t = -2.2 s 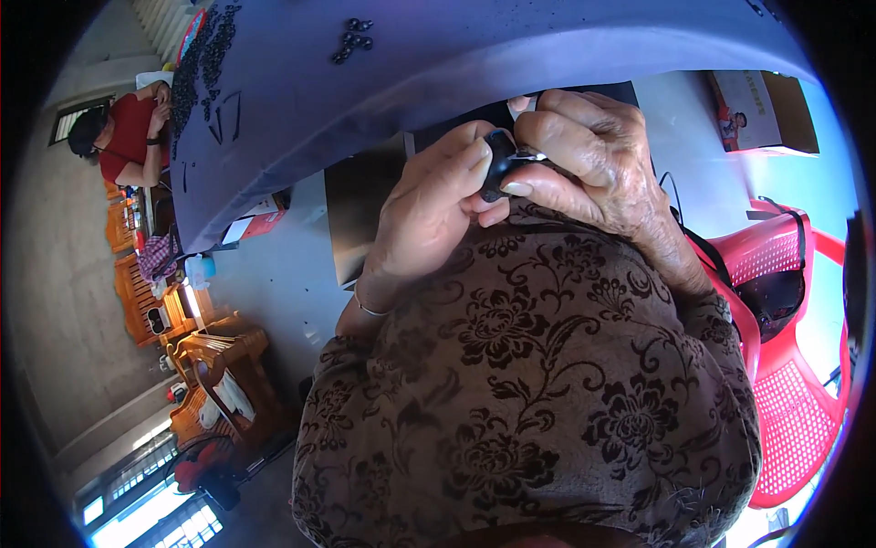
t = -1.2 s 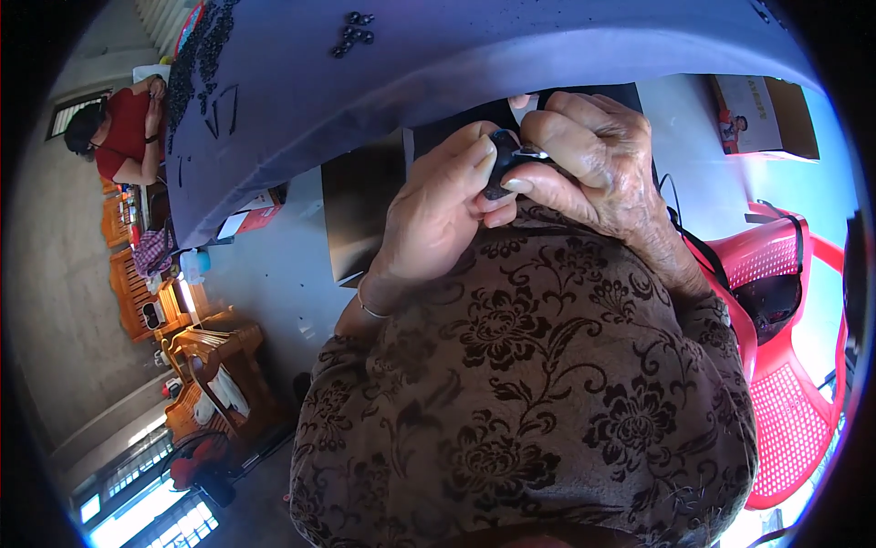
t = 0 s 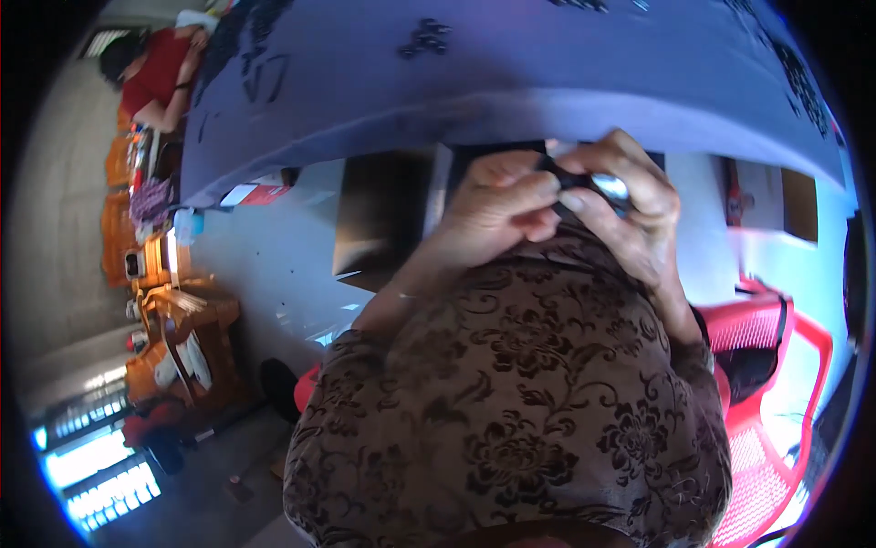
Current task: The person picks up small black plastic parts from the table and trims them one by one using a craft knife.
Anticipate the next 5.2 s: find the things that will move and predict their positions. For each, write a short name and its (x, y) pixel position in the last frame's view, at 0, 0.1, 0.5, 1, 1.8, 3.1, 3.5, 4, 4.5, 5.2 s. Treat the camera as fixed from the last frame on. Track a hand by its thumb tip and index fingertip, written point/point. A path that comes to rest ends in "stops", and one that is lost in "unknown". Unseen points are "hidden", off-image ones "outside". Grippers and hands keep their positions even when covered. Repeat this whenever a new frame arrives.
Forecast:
craft knife with turquoise handle: (610, 186) (619, 199) (619, 223) (621, 218) (622, 212) (609, 199) (602, 206) (597, 203) stops
small black plastic part: (565, 182) (578, 187) (587, 207) hidden hidden (581, 193) (581, 200) (576, 193) stops
left hand: (547, 172)/(558, 173) (562, 180)/(569, 191) (574, 208)/(576, 219) (576, 228)/(582, 229) (577, 219)/(582, 225) (565, 177)/(574, 195) (552, 187)/(583, 180) (546, 180)/(580, 173) (561, 181)/(576, 182) (563, 177)/(571, 183)
right hand: (562, 200)/(569, 159) (569, 205)/(577, 171) (584, 220)/(588, 196) (586, 243)/(586, 214) (582, 228)/(588, 205) (583, 219)/(603, 185) (570, 223)/(600, 192) (567, 220)/(597, 188) stops

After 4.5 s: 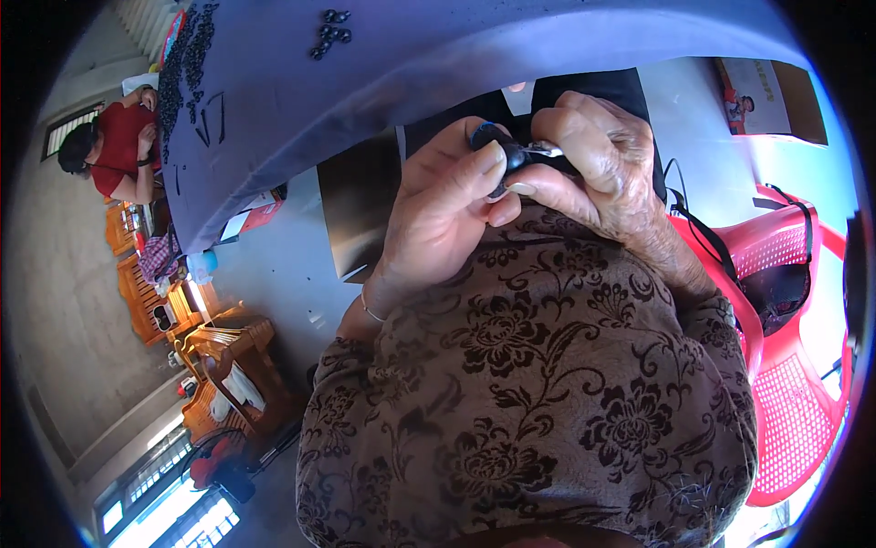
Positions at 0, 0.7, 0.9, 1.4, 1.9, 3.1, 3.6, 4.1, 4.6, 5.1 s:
craft knife with turquoise handle: (546, 151) (542, 152) (540, 156) (542, 149) (551, 159) (557, 138) (534, 151) (563, 155) (559, 141) (562, 135)
small black plastic part: (511, 155) (509, 153) (510, 155) (507, 152) (506, 157) (505, 154) (504, 152) (452, 105) (353, 13) hidden
handful of small black plastic parts: (331, 33) (331, 33) (331, 33) (331, 33) (331, 33) (331, 33) (331, 33) (331, 33) (347, 15) (361, 2)
left hand: (485, 144)/(505, 138) (488, 137)/(502, 140) (485, 141)/(502, 143) (489, 142)/(502, 144) (484, 137)/(498, 136) (482, 143)/(501, 145) (471, 148)/(497, 136) (436, 105)/(438, 115) (359, 10)/(343, 15) outside
right hand: (505, 191)/(538, 140) (505, 186)/(540, 135) (507, 186)/(535, 132) (503, 182)/(535, 133) (508, 186)/(536, 142) (534, 156)/(532, 124) (507, 186)/(532, 137) (529, 165)/(548, 149) (530, 151)/(549, 145) (532, 143)/(552, 140)

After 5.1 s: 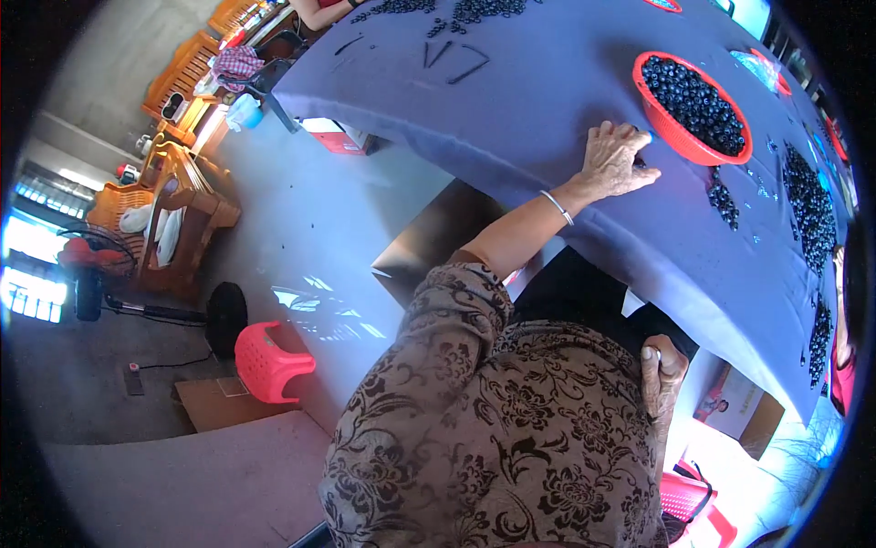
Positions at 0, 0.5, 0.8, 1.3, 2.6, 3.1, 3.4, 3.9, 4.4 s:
craft knife with turquoise handle: (657, 355) (653, 349) (659, 353) (657, 350) (656, 350) (642, 351) stops
handful of small black plastic parts: (632, 153) (609, 149) (599, 156) (579, 144) hidden hidden hidden hidden hidden
left hand: (650, 177)/(643, 144) (628, 175)/(620, 153) (615, 182)/(607, 157) (597, 165)/(586, 150) (478, 225)/(464, 228) (458, 248)/(449, 240) (534, 207)/(527, 195) (717, 223)/(721, 193) (685, 238)/(695, 197)
right hand: (642, 345)/(646, 350) (640, 343)/(643, 349) (645, 344)/(646, 350) (642, 341)/(646, 348) (640, 342)/(642, 347) (629, 344)/(633, 346) stops

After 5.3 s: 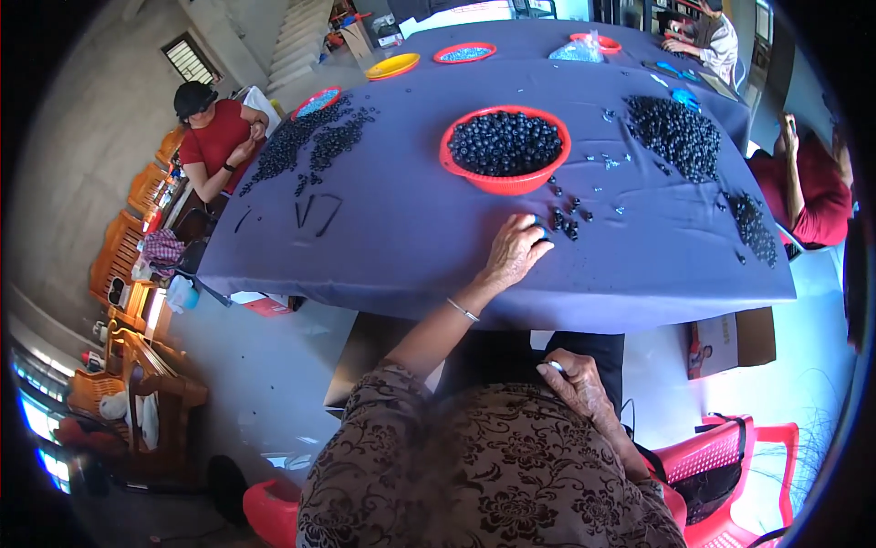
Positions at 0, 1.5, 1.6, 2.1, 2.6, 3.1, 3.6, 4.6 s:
craft knife with turquoise handle: (556, 366) (551, 349) (552, 349) (546, 346) (544, 346) (547, 343) (611, 282) (587, 241)
left hand: (547, 245)/(537, 236) (531, 225)/(524, 224) (532, 225)/(525, 226) (529, 226)/(522, 223) (524, 230)/(519, 223) (531, 224)/(523, 219) (526, 229)/(519, 222) (523, 227)/(519, 217)
right hand: (542, 368)/(550, 371) (539, 355)/(541, 343) (540, 355)/(543, 344) (539, 351)/(540, 349) (536, 350)/(539, 347) (542, 350)/(545, 339) (571, 280)/(576, 262) (589, 213)/(598, 193)

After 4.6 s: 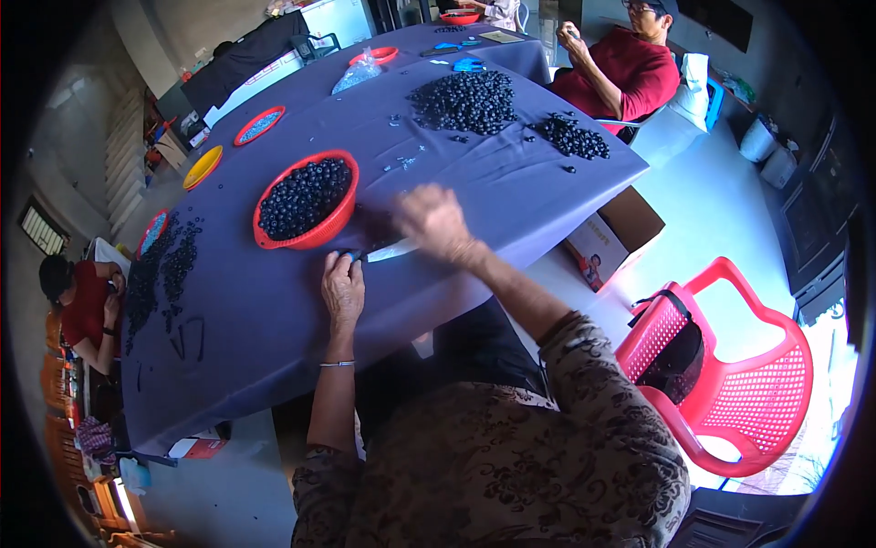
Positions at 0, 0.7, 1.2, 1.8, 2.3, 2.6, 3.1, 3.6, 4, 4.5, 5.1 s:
left hand: (357, 263)/(349, 256) (358, 264)/(345, 257) (357, 265)/(345, 258) (358, 265)/(346, 261) (353, 264)/(339, 259) (357, 265)/(344, 261) (389, 291)/(377, 287) (424, 307)/(410, 308) (405, 317)/(393, 318) (399, 311)/(387, 321) (398, 314)/(387, 324)
right hand: (403, 219)/(401, 197) (470, 203)/(469, 188) (466, 330)/(465, 318) (452, 340)/(451, 327) (457, 342)/(456, 333) (473, 331)/(468, 331) (464, 353)/(467, 357) (459, 356)/(460, 358) (426, 356)/(423, 354) (407, 337)/(407, 344) (407, 324)/(401, 338)

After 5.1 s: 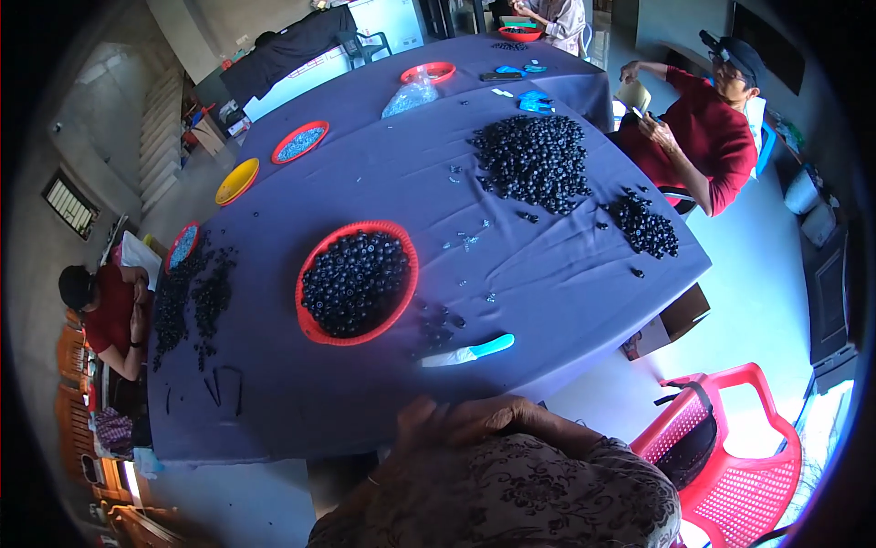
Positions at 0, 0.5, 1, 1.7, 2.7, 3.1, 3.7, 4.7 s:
craft knife with turquoise handle: (468, 353) (468, 353) (468, 353) (468, 353) (473, 353) (465, 337) (467, 382) (482, 389)
small black plastic part: hidden hidden hidden hidden hidden (418, 356) (442, 392) (445, 403)
left hand: (444, 408)/(432, 417) (445, 411)/(444, 410) (451, 407)/(441, 415) (441, 413)/(427, 420) (413, 357)/(405, 349) (413, 361)/(412, 347) (426, 387)/(447, 386) (439, 404)/(447, 397)
right hand: (456, 443)/(448, 447) (456, 444)/(450, 451) (454, 443)/(448, 447) (466, 430)/(461, 419) (468, 361)/(462, 344) (476, 345)/(468, 329) (448, 399)/(439, 379) (478, 400)/(471, 388)

